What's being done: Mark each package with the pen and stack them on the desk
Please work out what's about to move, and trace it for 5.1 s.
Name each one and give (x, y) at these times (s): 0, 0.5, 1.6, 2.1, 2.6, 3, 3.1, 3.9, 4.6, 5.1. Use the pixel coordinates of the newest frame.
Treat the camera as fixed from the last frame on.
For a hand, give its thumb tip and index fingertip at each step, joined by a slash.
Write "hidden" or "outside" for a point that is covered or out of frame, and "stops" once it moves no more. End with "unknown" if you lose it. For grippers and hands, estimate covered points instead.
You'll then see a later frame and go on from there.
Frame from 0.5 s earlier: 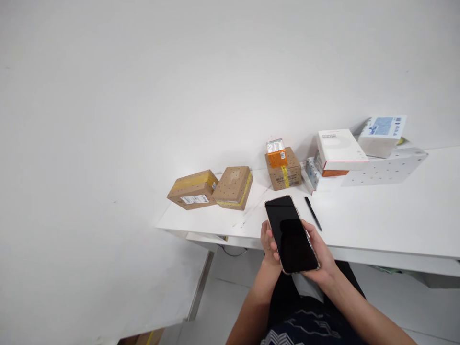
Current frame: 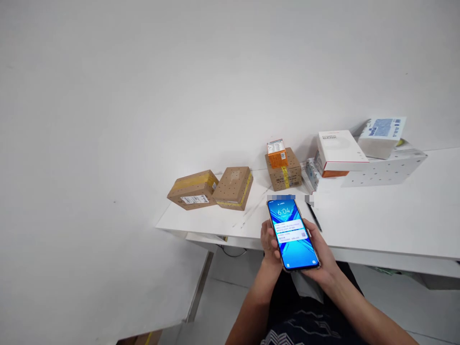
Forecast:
smartphone with picture on its case: (293, 233) (308, 230) (372, 218) (378, 225) stops
white and blue tissue pack: (283, 213) (283, 213) (286, 218) (248, 198) (222, 179) stops
small orange and white box: (277, 153) (277, 153) (277, 153) (277, 153) (277, 153) (277, 153) (277, 152) (274, 212) (284, 218) (288, 214)
left hand: (266, 226)/(278, 220) (286, 229)/(285, 222) (291, 237)/(272, 210) (245, 207)/(234, 199) (215, 181)/(213, 185) (269, 168)/(258, 156) (284, 163)/(270, 150) (266, 216)/(264, 208) (275, 220)/(274, 217) (287, 230)/(280, 218)
right hand: (296, 220)/(272, 220) (313, 219)/(292, 217) (360, 219)/(370, 213) (347, 224)/(351, 213) (327, 219)/(326, 213) (334, 214)/(331, 215) (334, 215)/(331, 216) (339, 215)/(335, 217) (299, 230)/(294, 219) (298, 230)/(302, 209)

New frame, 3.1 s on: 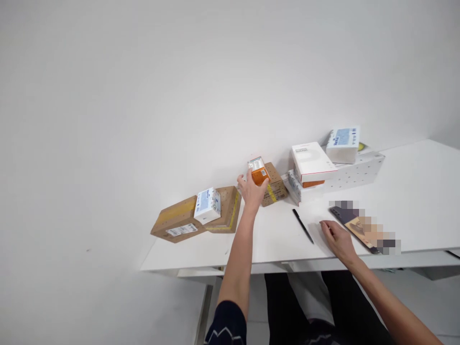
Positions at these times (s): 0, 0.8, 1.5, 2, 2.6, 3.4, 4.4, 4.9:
small orange and white box: (258, 171) (263, 233) (274, 237) (278, 232) (282, 235) (285, 240) (281, 235) (279, 240)
left hand: (266, 180)/(250, 169) (255, 239)/(252, 230) (266, 242)/(265, 238) (279, 250)/(271, 238) (267, 233)/(267, 228) (284, 256)/(275, 240) (273, 238)/(275, 234) (269, 248)/(268, 235)
right hand: (321, 225)/(320, 226) (326, 225)/(324, 227) (289, 248)/(285, 236) (290, 247)/(290, 224) (299, 235)/(292, 228) (296, 250)/(294, 236) (295, 247)/(287, 233) (288, 254)/(289, 227)

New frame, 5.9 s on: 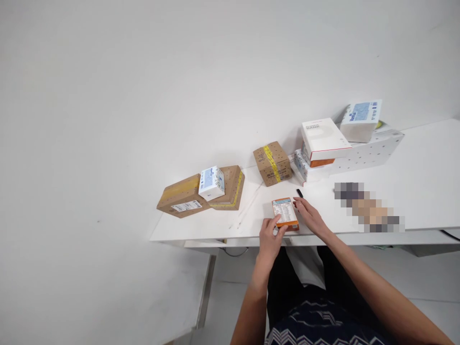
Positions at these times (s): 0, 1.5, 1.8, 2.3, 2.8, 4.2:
left hand: (284, 226)/(280, 216) (291, 227)/(296, 221) stops
right hand: (297, 202)/(292, 200) (287, 205)/(288, 211) (288, 206)/(289, 211) (286, 207)/(288, 211) (286, 206)/(288, 211) (352, 206)/(363, 197)

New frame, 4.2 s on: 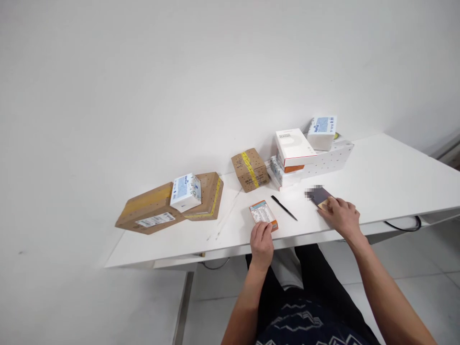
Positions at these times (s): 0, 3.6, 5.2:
small orange and white box: (263, 216) (239, 212) hidden
left hand: (268, 231)/(273, 223) (241, 223)/(245, 218) unknown
right hand: (321, 207)/(329, 198) (319, 207)/(322, 197) (307, 211)/(304, 211)

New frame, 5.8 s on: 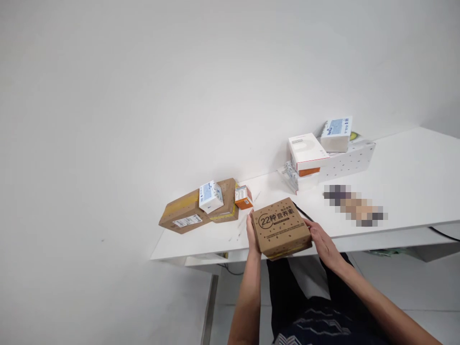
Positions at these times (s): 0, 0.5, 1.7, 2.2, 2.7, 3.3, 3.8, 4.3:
black pen: (302, 211) hidden (304, 210) (349, 198) (288, 186) (288, 191) stops
dotted cardboard box with yellow tape and printed logo: (281, 229) (280, 229) (278, 220) (285, 218) (289, 219) (289, 217) stops
left hand: (251, 215)/(258, 212) (249, 227)/(258, 224) (279, 225)/(272, 213) (293, 227)/(280, 213) (284, 214)/(286, 217) stops
right hand: (312, 229)/(300, 219) (308, 230)/(299, 213) (307, 214)/(310, 214) (322, 200)/(329, 202) (273, 190)/(274, 195) (270, 191)/(271, 198) (271, 191)/(276, 200) (271, 191)/(277, 199)

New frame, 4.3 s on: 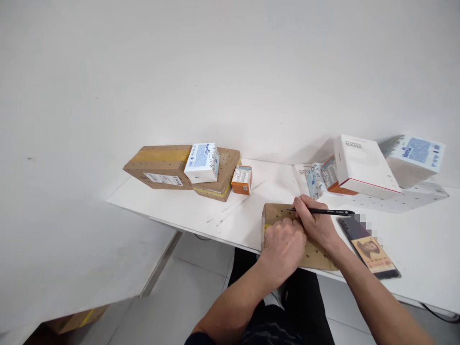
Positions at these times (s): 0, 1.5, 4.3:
smartphone with picture on its case: (369, 246) (369, 246) (345, 272)
black pen: (321, 212) (334, 242) hidden
left hand: (296, 229)/(296, 232) (297, 228)/(294, 234) (300, 241)/(297, 241)
right hand: (295, 199)/(296, 213) (333, 232)/(328, 222) (369, 260)/(324, 237)

